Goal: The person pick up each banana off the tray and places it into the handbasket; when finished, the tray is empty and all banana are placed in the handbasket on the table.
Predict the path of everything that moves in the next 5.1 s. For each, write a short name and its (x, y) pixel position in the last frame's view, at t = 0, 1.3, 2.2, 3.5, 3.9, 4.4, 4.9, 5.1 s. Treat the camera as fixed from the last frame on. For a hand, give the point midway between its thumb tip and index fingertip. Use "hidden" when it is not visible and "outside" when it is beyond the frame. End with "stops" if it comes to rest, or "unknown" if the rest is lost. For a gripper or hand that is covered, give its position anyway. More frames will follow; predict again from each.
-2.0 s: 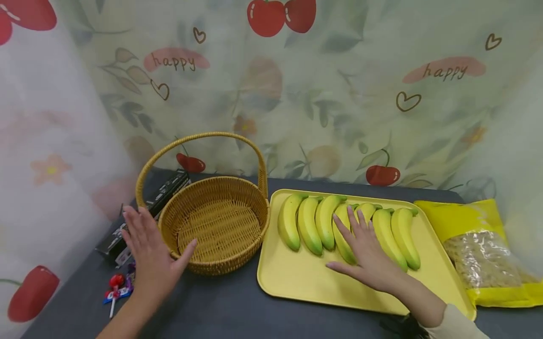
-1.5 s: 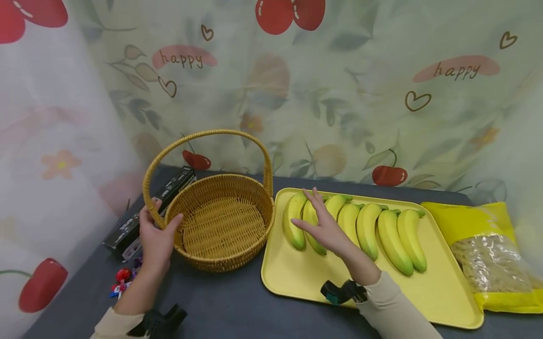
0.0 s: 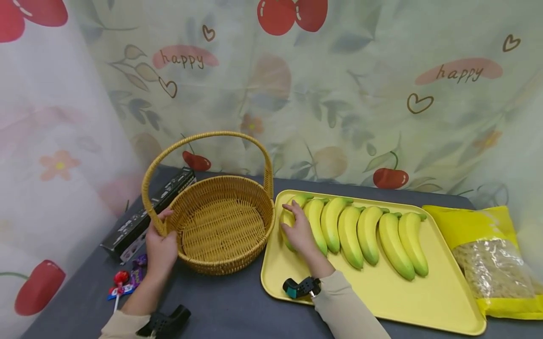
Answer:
yellow banana: (288, 220) (284, 217) (284, 212) (294, 214) (276, 222) (245, 217) (225, 204) (217, 206)
right hand: (283, 213) (283, 213) (284, 212) (299, 220) (284, 229) (253, 228) (228, 211) (220, 212)

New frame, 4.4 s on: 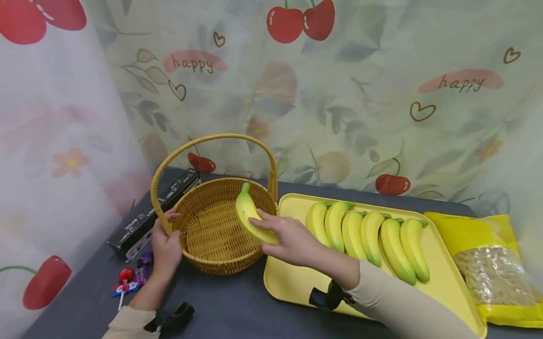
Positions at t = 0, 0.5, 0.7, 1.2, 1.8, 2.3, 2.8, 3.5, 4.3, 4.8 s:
yellow banana: (250, 218) (230, 205) (223, 206) (205, 217) (204, 229) (199, 235) (192, 239) (192, 237) stops
right hand: (257, 228) (233, 212) (224, 212) (209, 216) (197, 225) (194, 224) (199, 222) (205, 229) (225, 217) (257, 223)

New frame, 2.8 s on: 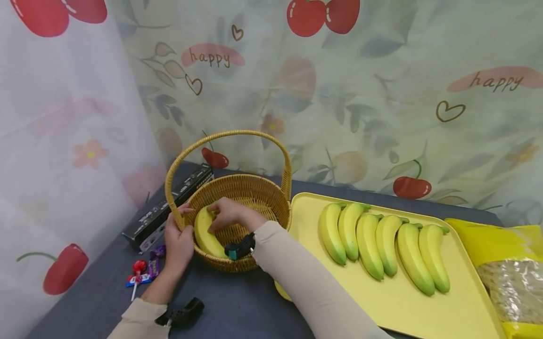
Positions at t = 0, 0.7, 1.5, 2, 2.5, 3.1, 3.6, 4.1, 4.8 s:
right hand: (211, 217) (217, 225) (238, 214) (270, 221) (305, 214) (316, 211) (316, 217) (311, 220) (309, 222)

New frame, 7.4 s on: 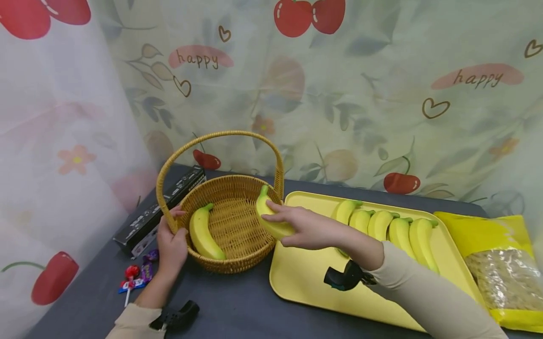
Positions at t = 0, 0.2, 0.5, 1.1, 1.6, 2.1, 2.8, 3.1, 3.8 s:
yellow banana: (271, 219) (261, 218) (248, 213) (234, 209) (231, 210) (223, 218) (219, 227) (218, 227) (218, 232)
right hand: (273, 226) (262, 227) (248, 221) (231, 208) (226, 208) (215, 213) (213, 220) stops

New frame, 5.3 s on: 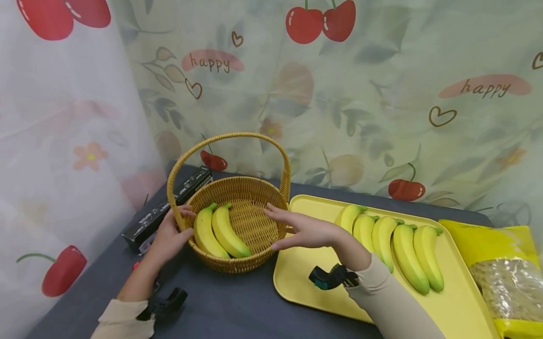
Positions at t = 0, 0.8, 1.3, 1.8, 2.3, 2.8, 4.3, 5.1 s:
yellow banana: (345, 219) (345, 219) (345, 219) (345, 219) (335, 229) (331, 227) (335, 232) (317, 236)
right hand: (268, 224) (322, 226) (337, 215) (339, 202) (328, 213) (325, 216) (326, 221) (307, 231)

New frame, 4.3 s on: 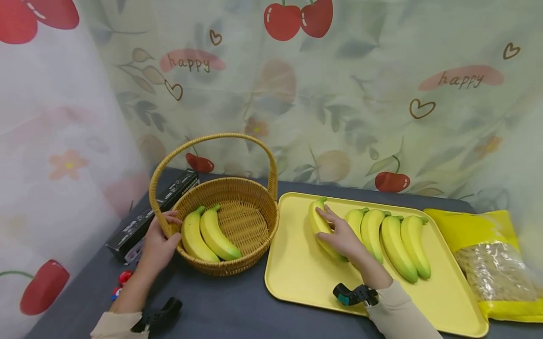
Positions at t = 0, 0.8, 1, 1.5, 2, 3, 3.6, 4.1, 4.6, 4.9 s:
yellow banana: (320, 228) (301, 234) (288, 232) (258, 217) (238, 213) (230, 228) stops
right hand: (315, 218) (296, 229) (283, 228) (251, 210) (231, 206) (227, 215) (228, 214) (228, 213) (233, 203) (245, 203)

